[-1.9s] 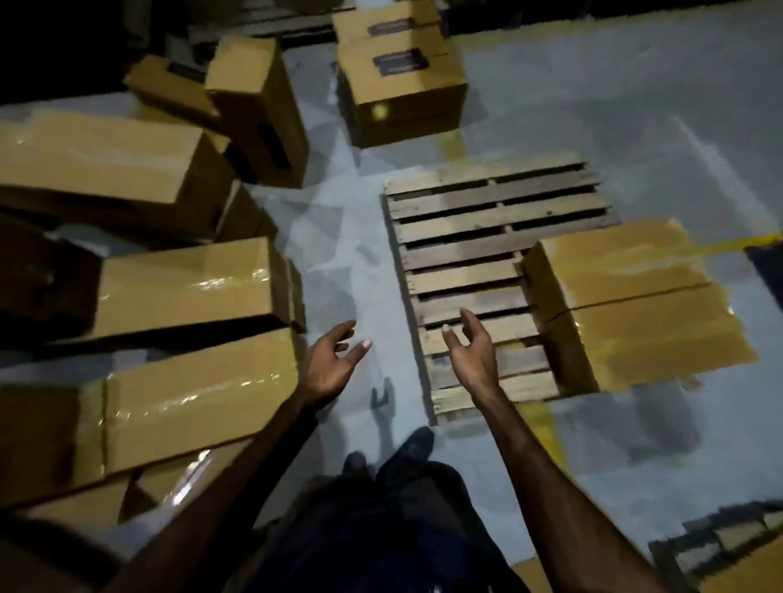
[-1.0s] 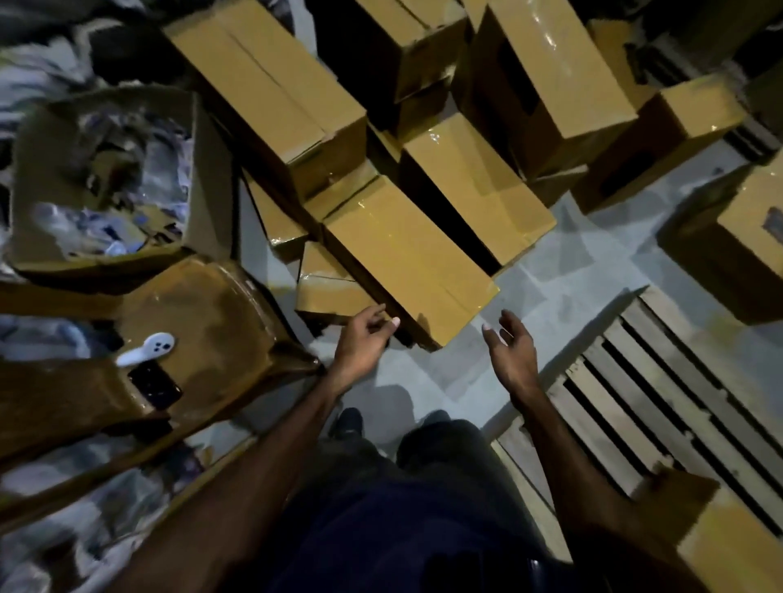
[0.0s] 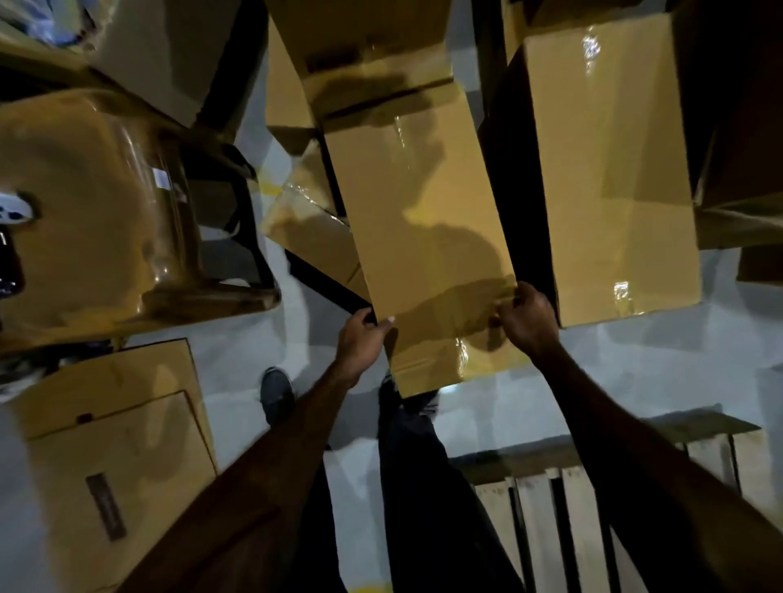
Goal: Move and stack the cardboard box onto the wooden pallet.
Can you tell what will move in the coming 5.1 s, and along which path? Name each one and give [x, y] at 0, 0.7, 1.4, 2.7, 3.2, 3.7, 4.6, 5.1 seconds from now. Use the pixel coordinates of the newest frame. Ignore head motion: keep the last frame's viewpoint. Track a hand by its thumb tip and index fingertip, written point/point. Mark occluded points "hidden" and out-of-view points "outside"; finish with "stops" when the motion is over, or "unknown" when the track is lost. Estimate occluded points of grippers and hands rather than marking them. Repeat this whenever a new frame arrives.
cardboard box with yellow tape: [423, 235] [442, 267] [475, 378] hidden outside outside outside outside
left hand: [396, 318]/[388, 318] [391, 372]/[380, 334] [178, 503]/[206, 352] unknown
right hand: [498, 305]/[503, 294] [516, 336]/[532, 325] outside/[739, 522] unknown

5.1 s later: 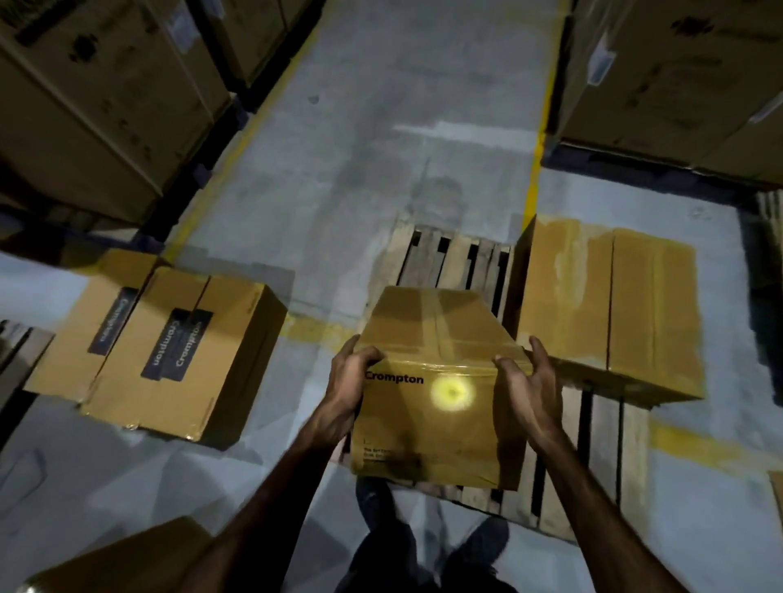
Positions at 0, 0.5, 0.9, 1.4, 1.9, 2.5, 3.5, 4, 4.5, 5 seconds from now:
cardboard box with yellow tape: [438, 381] [448, 303] [458, 287] [471, 283] [478, 287] [480, 283] [485, 278] stops
left hand: [380, 353]/[367, 341] [399, 328]/[398, 296] [407, 323]/[409, 292] [419, 323]/[418, 297] [428, 329]/[428, 309] [429, 326]/[431, 307] [433, 323]/[434, 303] stops
right hand: [501, 352]/[536, 333] [490, 338]/[522, 313] [488, 340]/[513, 318] [492, 339]/[515, 317] [498, 350]/[513, 347] [493, 350]/[503, 351] [505, 346]/[513, 348] stops

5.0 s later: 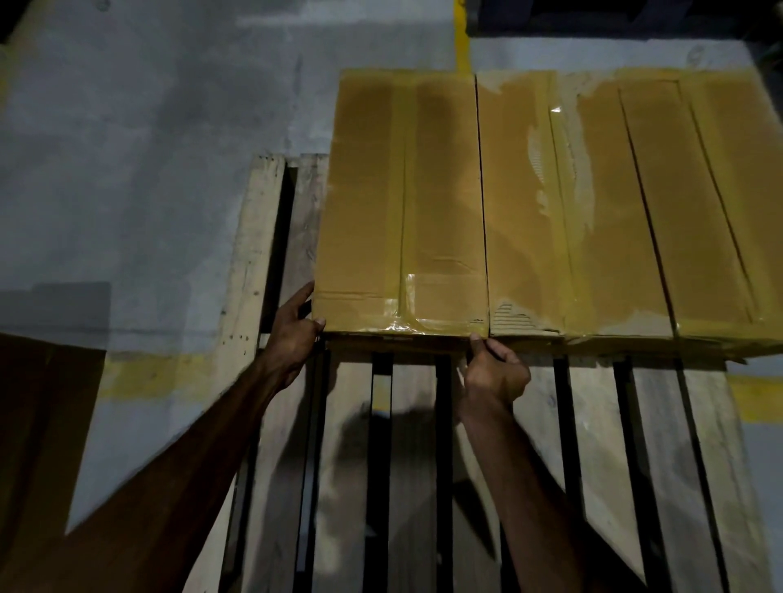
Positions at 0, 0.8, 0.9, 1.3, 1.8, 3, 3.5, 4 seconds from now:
cardboard box with yellow tape: [404, 205] [398, 222] stops
left hand: [319, 322]/[313, 281] [330, 348]/[316, 334] [332, 375]/[318, 358] outside unknown
right hand: [470, 338]/[484, 338] [476, 369]/[482, 371] [478, 382]/[484, 387] outside unknown

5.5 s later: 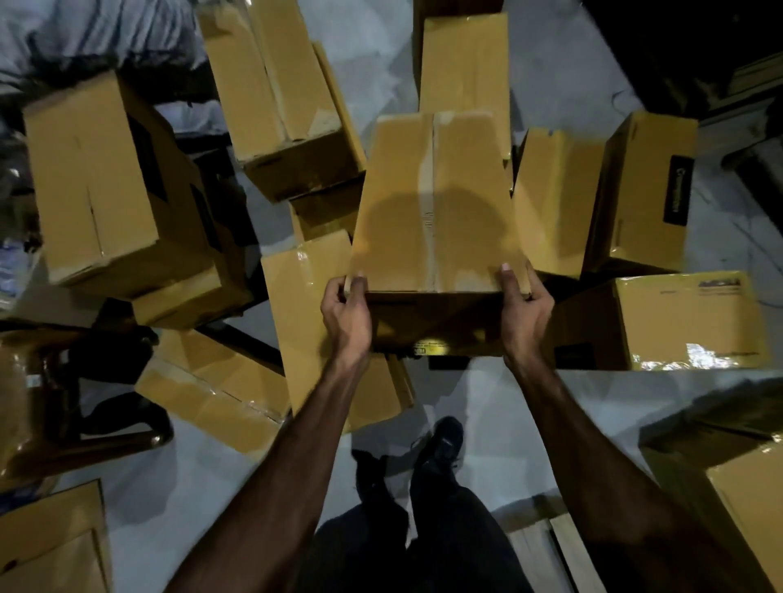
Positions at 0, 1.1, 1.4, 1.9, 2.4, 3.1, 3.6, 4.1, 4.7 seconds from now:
cardboard box with clear tape: [438, 223] [589, 356] [734, 509] outside outside outside outside outside outside
left hand: [360, 277]/[362, 289] [400, 418]/[342, 459] outside outside outside outside outside outside outside
right hand: [504, 264]/[521, 260] outside unknown

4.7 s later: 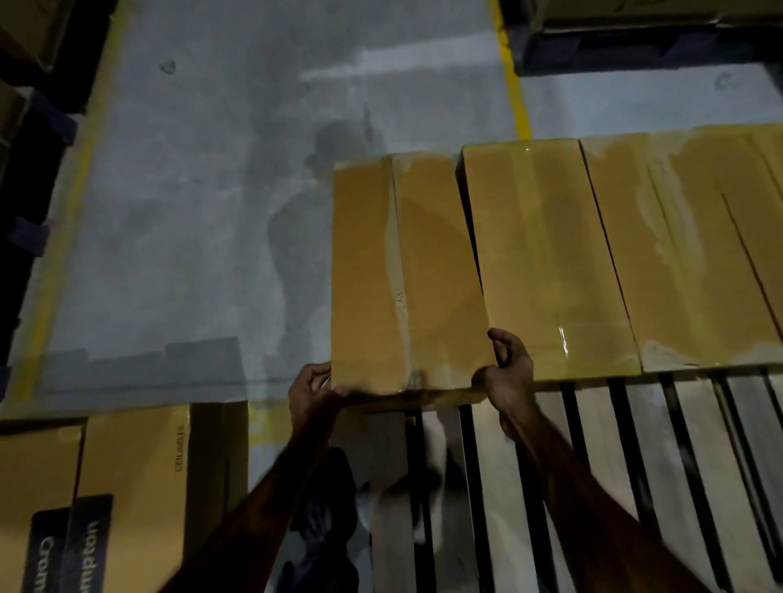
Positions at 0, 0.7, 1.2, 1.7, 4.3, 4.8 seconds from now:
left hand: [350, 386]/[338, 375] [365, 374]/[358, 355] unknown
right hand: [478, 382]/[488, 335] [467, 367]/[481, 342] [484, 388]/[488, 386] [488, 386]/[487, 384] [481, 395]/[483, 386] [504, 409]/[506, 395]

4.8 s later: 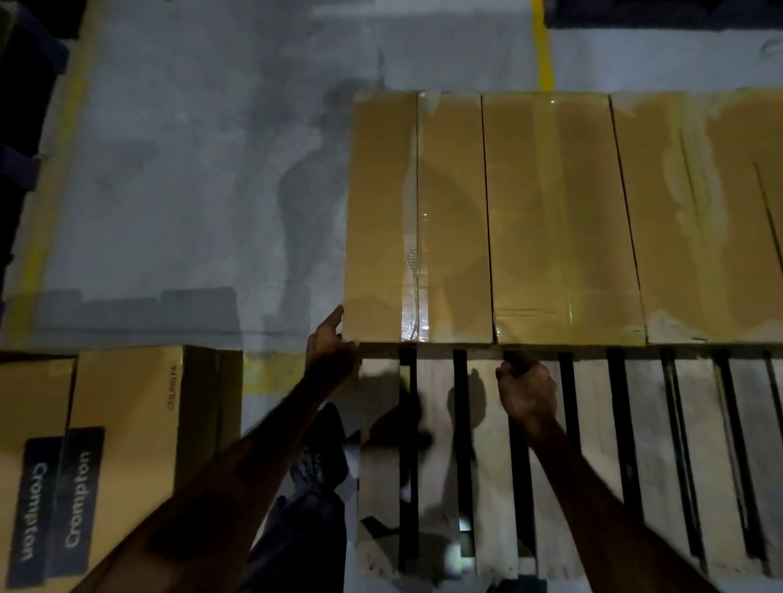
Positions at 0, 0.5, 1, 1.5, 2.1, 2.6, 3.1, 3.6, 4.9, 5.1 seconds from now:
Crompton ceiling fan cardboard box: [137, 440] [137, 440] [137, 440] [137, 440] [137, 440] [137, 440] [137, 440] [172, 442] [273, 430] [286, 429]
left hand: [350, 345]/[349, 305] [357, 496]/[340, 436] outside unknown
right hand: [500, 369]/[504, 356] [568, 468]/[559, 442] outside unknown

